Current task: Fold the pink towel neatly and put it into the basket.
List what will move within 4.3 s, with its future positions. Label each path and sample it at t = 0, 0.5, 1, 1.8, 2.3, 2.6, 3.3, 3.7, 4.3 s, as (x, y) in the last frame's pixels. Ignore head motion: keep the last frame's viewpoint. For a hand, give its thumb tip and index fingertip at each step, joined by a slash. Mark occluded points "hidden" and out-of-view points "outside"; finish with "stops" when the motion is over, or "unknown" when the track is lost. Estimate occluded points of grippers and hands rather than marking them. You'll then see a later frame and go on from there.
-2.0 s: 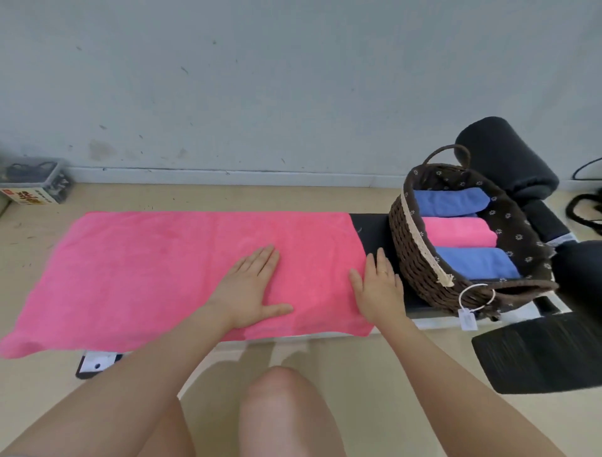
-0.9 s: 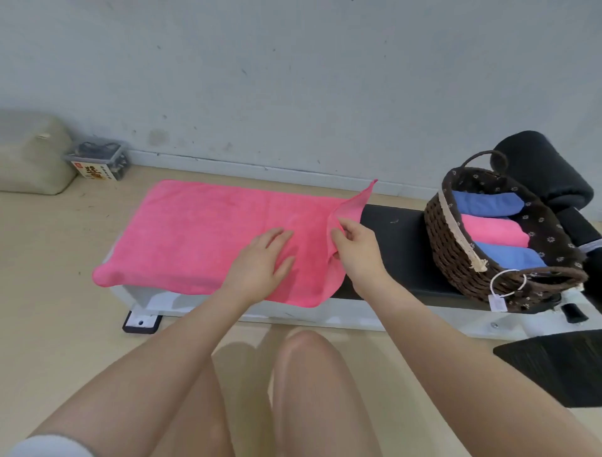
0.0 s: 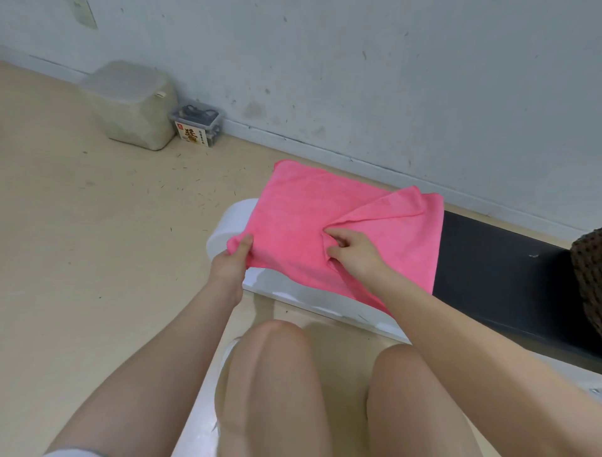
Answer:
pink towel: (325, 229) (359, 239) (403, 231) (420, 251) (456, 254) (473, 244) (511, 246) (596, 60) (459, 214)
left hand: (251, 235)/(250, 248) (341, 215)/(336, 210) (428, 232)/(429, 239) (444, 223)/(459, 232) (497, 194)/(514, 196) (462, 161)/(481, 159) (435, 122)/(463, 123) outside (382, 177)/(389, 186)
right hand: (331, 250)/(324, 228) (393, 238)/(392, 235) (433, 239)/(434, 233) (447, 235)/(437, 222) (481, 253)/(477, 245) (550, 286)/(533, 276) outside outside (558, 242)/(547, 225)

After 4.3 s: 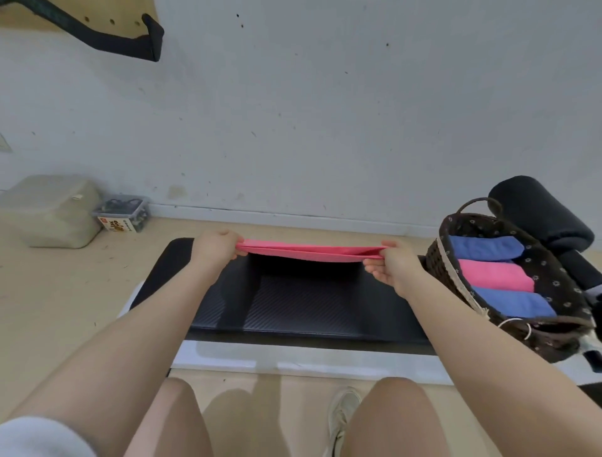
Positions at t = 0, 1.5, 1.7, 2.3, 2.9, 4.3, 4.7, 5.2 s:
pink towel: (310, 252) (301, 300) (301, 300) (299, 298) (300, 313) (299, 283) stops
left hand: (234, 237)/(245, 242) (266, 291)/(248, 264) (248, 289)/(230, 274) (244, 325)/(231, 342) (229, 334)/(227, 338) (238, 247)/(233, 265) (253, 250)/(250, 245) (279, 291)/(257, 252)
right hand: (386, 256)/(378, 244) (364, 299)/(374, 278) (373, 306)/(385, 298) (361, 351)/(360, 352) (381, 328)/(387, 320) (361, 258)/(361, 273) (337, 254)/(348, 240) (313, 277)/(325, 256)

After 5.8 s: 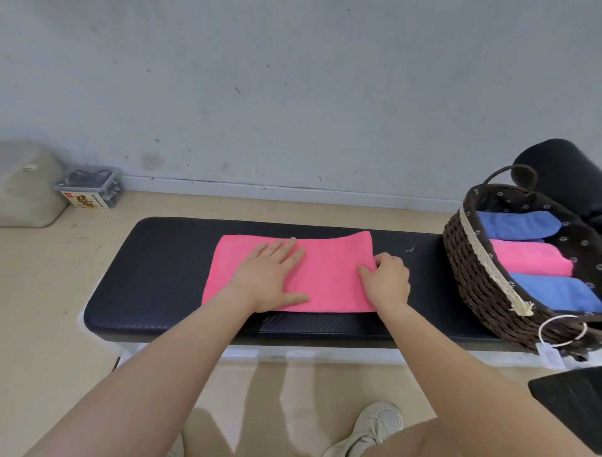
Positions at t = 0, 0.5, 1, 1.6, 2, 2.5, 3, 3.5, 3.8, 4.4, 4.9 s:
pink towel: (306, 273) (324, 276) (275, 289) (272, 279) (279, 281) (289, 281) (308, 283) (279, 275) (255, 273) (268, 283) (283, 279)
left hand: (313, 296)/(304, 242) (339, 306)/(320, 243) (257, 246)/(275, 248) (244, 242)/(247, 249) (256, 264)/(253, 235) (286, 287)/(266, 252) (315, 322)/(286, 246) (304, 328)/(281, 246) (248, 302)/(258, 284) (262, 253)/(250, 257) (258, 256)/(249, 270)
right hand: (360, 263)/(370, 263) (381, 257)/(380, 261) (270, 257)/(276, 247) (272, 286)/(285, 246) (283, 297)/(310, 250) (310, 277)/(325, 274) (322, 281)/(334, 275) (279, 275)/(282, 251) (238, 285)/(248, 291) (283, 307)/(264, 278) (329, 286)/(303, 293)

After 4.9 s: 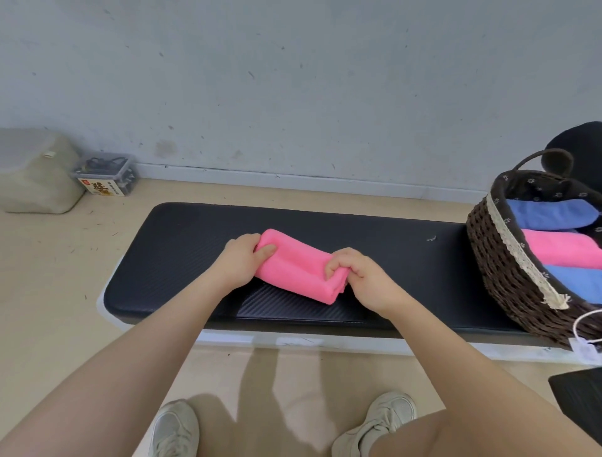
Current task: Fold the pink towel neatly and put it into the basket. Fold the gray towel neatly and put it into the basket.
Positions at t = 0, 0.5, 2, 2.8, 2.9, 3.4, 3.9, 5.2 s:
pink towel: (299, 267) (316, 278) (534, 225) (534, 223) (532, 220) (559, 219) stops
left hand: (274, 242)/(265, 257) (294, 269)/(291, 253) (534, 212)/(522, 209) (551, 229)/(528, 192) (552, 219)/(531, 183) (342, 236)/(339, 209) (66, 250)/(74, 234) unknown
right hand: (347, 275)/(321, 281) (340, 286)/(352, 262) (566, 211)/(562, 206) (564, 209)/(575, 182) (564, 205)/(565, 185) (416, 211)/(406, 229) (151, 235)/(157, 239) unknown

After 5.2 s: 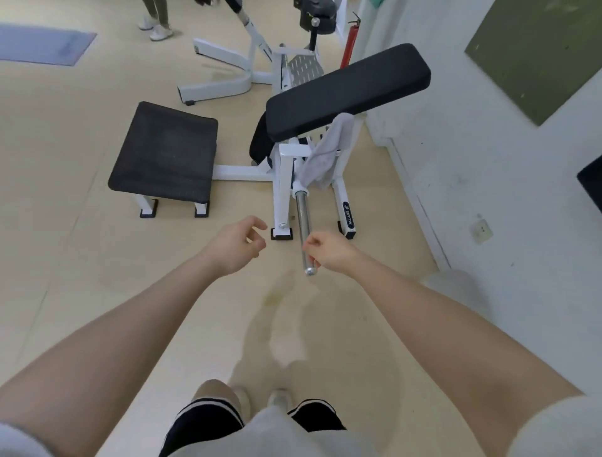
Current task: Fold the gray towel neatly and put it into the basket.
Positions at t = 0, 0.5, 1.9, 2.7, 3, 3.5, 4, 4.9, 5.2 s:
gray towel: (326, 153) (326, 153) (326, 135) (333, 370) outside outside outside outside outside
left hand: (260, 237)/(267, 228) (265, 126)/(272, 127) (319, 76)/(339, 78) (351, 353)/(336, 344) outside unknown
right hand: (310, 246)/(308, 254) (300, 152)/(300, 162) (328, 90)/(323, 81) (353, 410)/(345, 393) outside unknown

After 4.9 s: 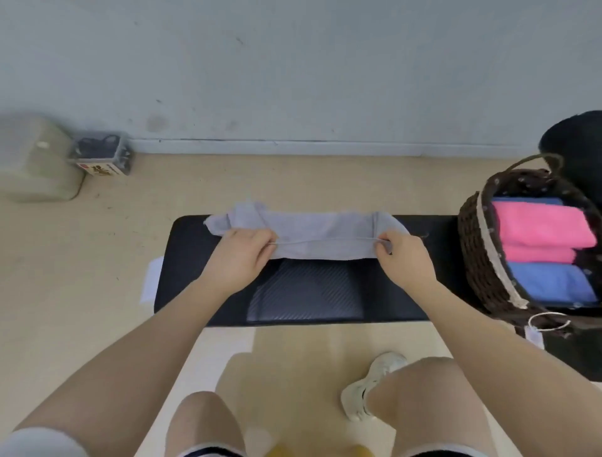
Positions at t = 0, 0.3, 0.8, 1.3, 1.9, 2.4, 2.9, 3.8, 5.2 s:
gray towel: (310, 234) (312, 258) (321, 296) (312, 295) (296, 290) (289, 300) (292, 298) (294, 282) (278, 273)
left hand: (274, 242)/(267, 247) (281, 287)/(275, 286) (283, 346)/(280, 347) (209, 283)/(201, 267) (206, 268)/(198, 280) (185, 287)/(182, 299) (145, 329)/(142, 326) (232, 259)/(220, 239) (347, 231)/(341, 208)
right hand: (381, 240)/(383, 251) (375, 278)/(373, 279) (389, 328)/(381, 329) (249, 239)/(244, 232) (247, 211)/(242, 215) (210, 259)/(218, 258) (266, 231)/(258, 222) (297, 228)/(296, 216) (386, 221)/(384, 209)

